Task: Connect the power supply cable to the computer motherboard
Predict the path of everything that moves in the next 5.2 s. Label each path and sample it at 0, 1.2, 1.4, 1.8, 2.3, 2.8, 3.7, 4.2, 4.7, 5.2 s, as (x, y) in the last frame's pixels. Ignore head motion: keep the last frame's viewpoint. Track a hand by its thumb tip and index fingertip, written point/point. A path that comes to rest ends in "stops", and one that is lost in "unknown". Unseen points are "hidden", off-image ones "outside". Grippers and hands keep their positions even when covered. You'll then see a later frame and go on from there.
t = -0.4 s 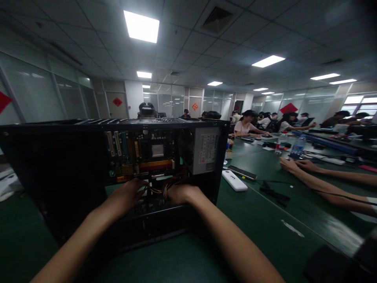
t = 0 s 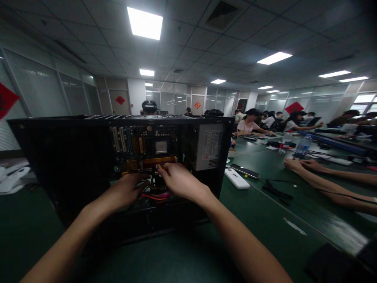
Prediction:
multicolored power cable bundle with connector: (156, 189) (147, 186) (151, 166) (152, 172) (150, 172) (153, 171) (151, 168) (148, 177) (155, 183) (154, 186)
left hand: (149, 184)/(152, 180) (149, 181)/(153, 164) (155, 166)/(158, 150) (142, 185)/(153, 154) (144, 174)/(149, 151) (145, 173)/(150, 151) (139, 168)/(145, 157) (139, 165)/(143, 158) (146, 172)/(153, 172) (149, 178)/(156, 178)

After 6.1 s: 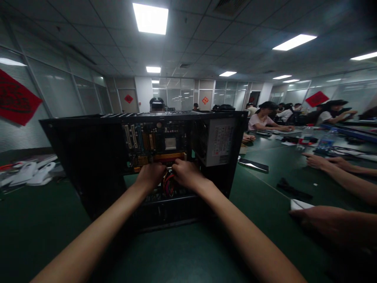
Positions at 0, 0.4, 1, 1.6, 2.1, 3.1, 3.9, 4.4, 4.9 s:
left hand: (164, 171)/(164, 173) (164, 171)/(163, 174) (163, 172)/(164, 173) (163, 171)/(165, 172) (163, 172)/(165, 173) (162, 175)/(166, 173) (158, 180)/(157, 186) (153, 202)/(152, 204) (154, 204)/(149, 206)
right hand: (176, 174)/(175, 173) (177, 174)/(174, 173) (171, 171)/(169, 170) (171, 170)/(169, 169) (178, 171)/(175, 173) (178, 171)/(176, 173) (178, 191)/(175, 190) (214, 174)/(208, 173) (217, 182)/(210, 191)

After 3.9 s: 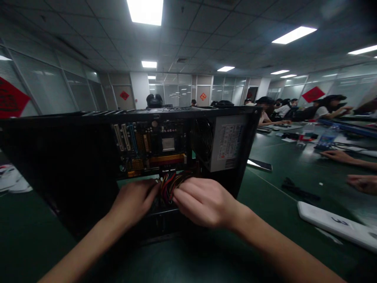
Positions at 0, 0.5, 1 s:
left hand: (159, 186)/(158, 192) (155, 214)/(153, 215) (156, 215)/(150, 217)
right hand: (185, 202)/(180, 200) (221, 177)/(212, 175) (224, 185)/(215, 195)

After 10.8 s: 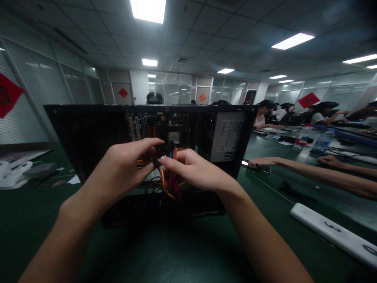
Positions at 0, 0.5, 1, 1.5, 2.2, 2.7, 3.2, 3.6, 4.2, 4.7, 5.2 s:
multicolored power cable bundle with connector: (171, 173) (170, 170) (162, 175) (169, 168) (171, 165) (172, 174) (173, 177) stops
left hand: (156, 162)/(163, 143) (154, 181)/(150, 174) (140, 197)/(137, 202) (158, 161)/(160, 148) (155, 159)/(160, 146) (162, 159)/(163, 157) (166, 168)/(169, 166) (168, 167)/(170, 167) (165, 169)/(167, 170) stops
right hand: (159, 161)/(163, 180) (158, 160)/(161, 168) (151, 165)/(154, 171) (165, 147)/(171, 165) (173, 140)/(182, 166) (172, 154)/(162, 147) (185, 168)/(181, 169) (183, 168)/(179, 169) (180, 170)/(177, 170) (180, 171)/(177, 170) (181, 165)/(177, 167)

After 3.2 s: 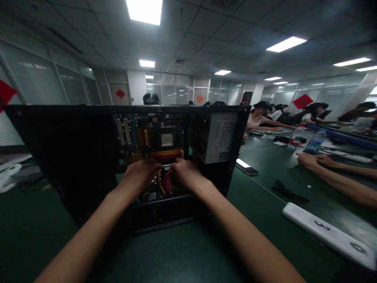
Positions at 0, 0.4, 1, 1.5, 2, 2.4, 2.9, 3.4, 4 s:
right hand: (179, 170)/(174, 172) (177, 171)/(172, 171) (173, 173)/(170, 173) (173, 174)/(170, 173) (173, 168)/(170, 169) (171, 165)/(168, 165) (167, 168)/(165, 169) (169, 167)/(168, 168) (171, 168)/(170, 168)

